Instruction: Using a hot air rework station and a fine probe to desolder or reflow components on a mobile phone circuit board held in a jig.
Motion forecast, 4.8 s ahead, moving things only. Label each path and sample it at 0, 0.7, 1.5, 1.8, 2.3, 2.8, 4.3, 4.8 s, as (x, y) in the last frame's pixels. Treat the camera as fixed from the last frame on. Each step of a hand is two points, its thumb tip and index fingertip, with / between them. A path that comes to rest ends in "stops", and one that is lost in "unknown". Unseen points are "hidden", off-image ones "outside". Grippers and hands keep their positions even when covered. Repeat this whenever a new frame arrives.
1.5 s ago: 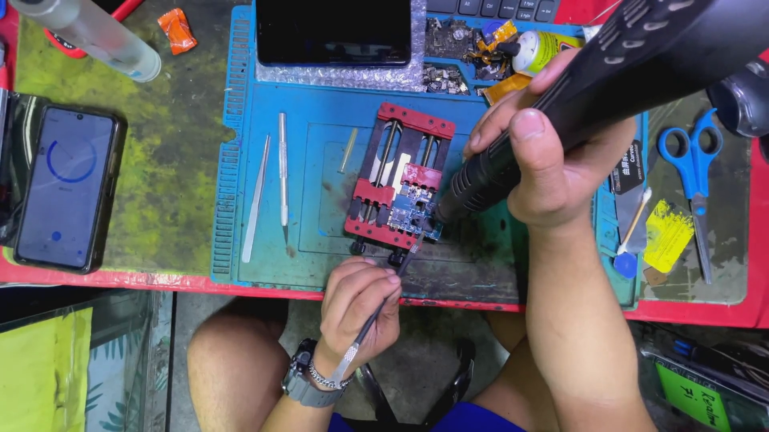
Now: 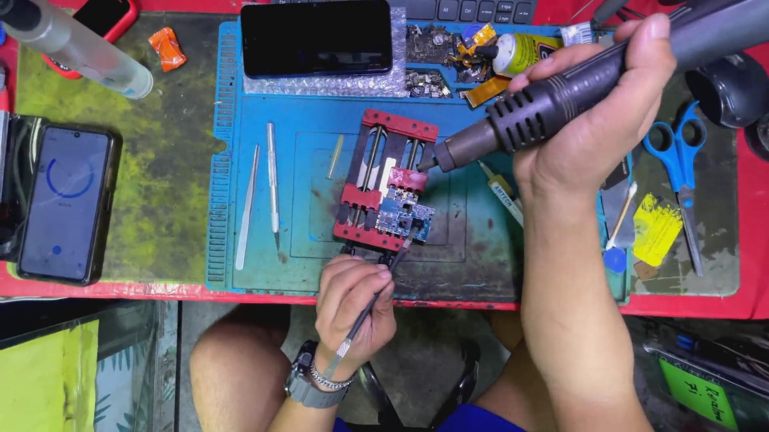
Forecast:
black hot air gun: (601, 79) (599, 82) (612, 82) (606, 92) (550, 101) (501, 111) (482, 111) (485, 109)
black tweezers with worn silver end: (365, 312) (364, 311) (360, 310) (348, 316) (343, 310) (347, 318) stops
left hand: (387, 285)/(387, 274) (391, 280)/(389, 269) (385, 282)/(383, 271) (374, 293)/(374, 281) (362, 295)/(361, 281) (371, 288)/(369, 279) stops
right hand: (660, 34)/(612, 36) (657, 35)/(604, 30) (689, 33)/(638, 30) (691, 64)/(624, 25) (622, 69)/outside (538, 86)/(516, 37) (497, 110)/(487, 66) (496, 103)/(493, 63)

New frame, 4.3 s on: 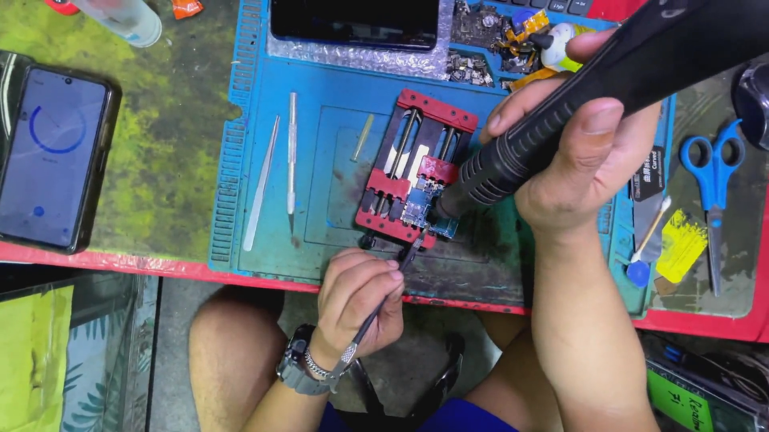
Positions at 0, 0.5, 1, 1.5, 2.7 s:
right hand: (604, 109)/(578, 57) (600, 101)/(584, 54) (604, 90)/(585, 45) (594, 92)/(581, 51) (560, 143)/(547, 84)

